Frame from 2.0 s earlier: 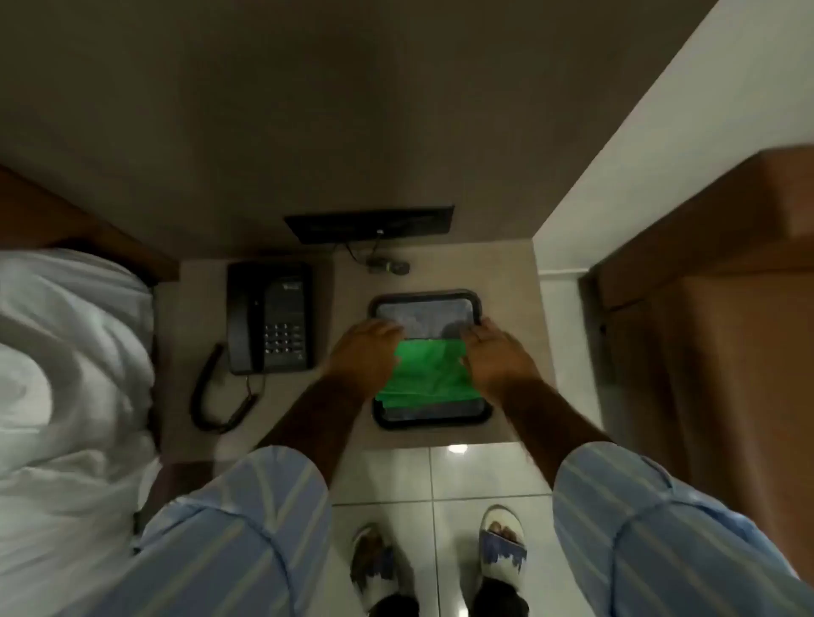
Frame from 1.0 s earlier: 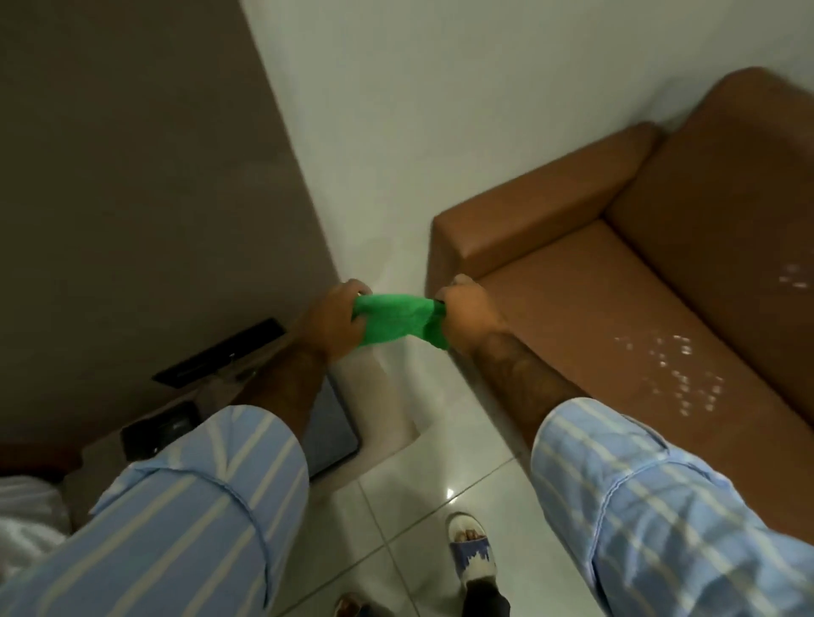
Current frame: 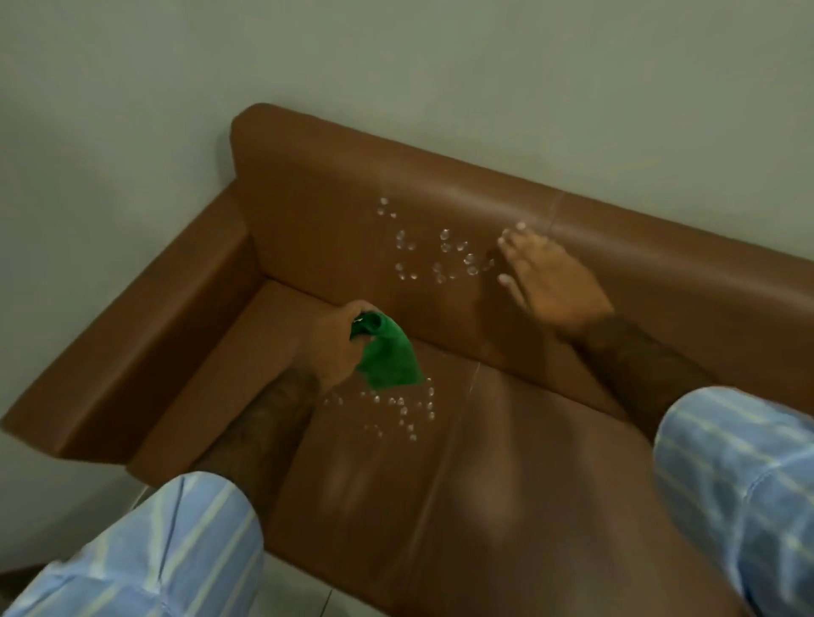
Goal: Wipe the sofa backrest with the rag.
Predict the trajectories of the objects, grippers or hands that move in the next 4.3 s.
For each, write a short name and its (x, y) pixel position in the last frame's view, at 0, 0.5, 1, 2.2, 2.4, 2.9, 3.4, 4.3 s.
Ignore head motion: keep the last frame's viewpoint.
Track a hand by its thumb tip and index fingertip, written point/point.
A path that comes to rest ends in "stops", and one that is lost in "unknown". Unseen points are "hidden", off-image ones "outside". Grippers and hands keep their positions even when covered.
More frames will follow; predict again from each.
green rag: (385, 352) (382, 203) (373, 191) (386, 229) (423, 245) (370, 266) (491, 280) (378, 249)
left hand: (363, 333)/(378, 314) (358, 179)/(371, 162) (390, 209)/(360, 195) (392, 248)/(381, 235) (431, 266)/(413, 253) (374, 271)/(356, 265) (469, 296)/(478, 278) (383, 266)/(365, 255)
right hand: (501, 275)/(505, 236) (523, 212)/(521, 179) stops

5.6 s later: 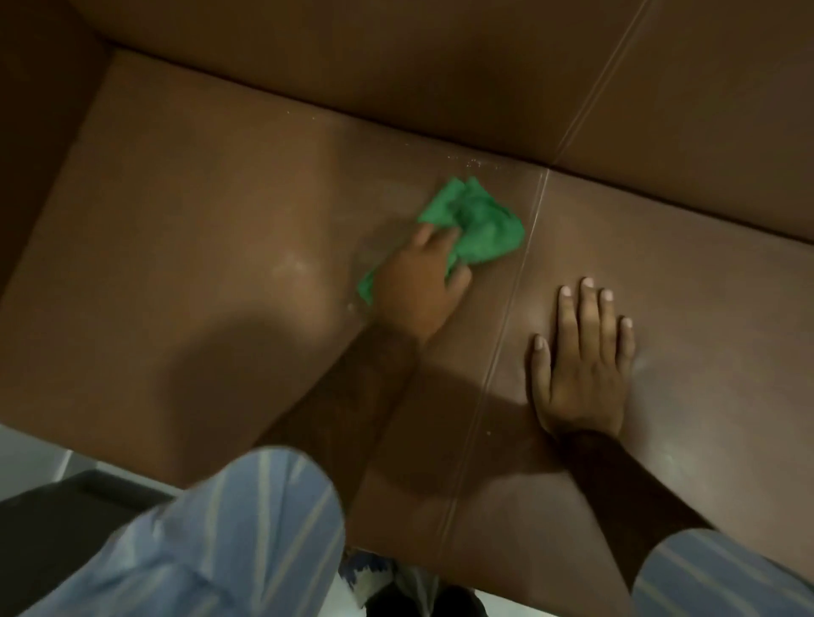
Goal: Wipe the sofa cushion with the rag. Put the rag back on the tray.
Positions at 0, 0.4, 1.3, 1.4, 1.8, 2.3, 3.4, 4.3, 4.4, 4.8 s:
green rag: (455, 233) (327, 176) (389, 389) (309, 334) (393, 165) (556, 206) (293, 257) (350, 366) (292, 429) outside
left hand: (459, 267)/(449, 231) (342, 194)/(319, 165) (390, 417)/(393, 380) (307, 358)/(297, 325) (413, 148)/(384, 139) (547, 224)/(563, 197) (310, 285)/(286, 251) (330, 407)/(320, 390) (276, 458)/(269, 431) outside
right hand: (545, 336)/(579, 289) (548, 333)/(581, 287) (551, 337)/(582, 289) (550, 337)/(580, 288) (551, 337)/(582, 288) (548, 337)/(578, 288) (549, 335)/(579, 286) (430, 340)/(432, 388) (370, 381)/(363, 428) outside

